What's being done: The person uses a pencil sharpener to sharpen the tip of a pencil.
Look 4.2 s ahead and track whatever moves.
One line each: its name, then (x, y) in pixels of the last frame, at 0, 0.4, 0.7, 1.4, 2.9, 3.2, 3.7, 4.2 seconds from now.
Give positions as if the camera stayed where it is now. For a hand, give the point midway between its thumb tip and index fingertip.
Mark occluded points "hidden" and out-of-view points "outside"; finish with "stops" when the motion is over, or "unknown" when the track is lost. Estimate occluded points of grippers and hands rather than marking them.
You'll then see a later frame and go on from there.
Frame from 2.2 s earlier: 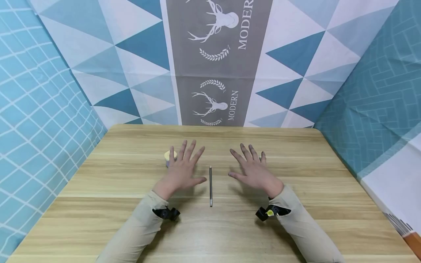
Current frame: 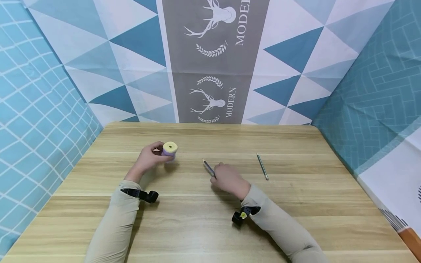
purple pencil sharpener with yellow lid: (169, 150) (176, 146) (184, 148) (194, 160) (200, 167) stops
black and silver striped pencil: (214, 174) (223, 160) (230, 155) (229, 158) (226, 167) stops
left hand: (166, 153) (173, 149) (178, 149) (191, 158) (201, 165) stops
right hand: (212, 180) (221, 165) (228, 158) (227, 159) (217, 169) (216, 169) (216, 171) (216, 172)

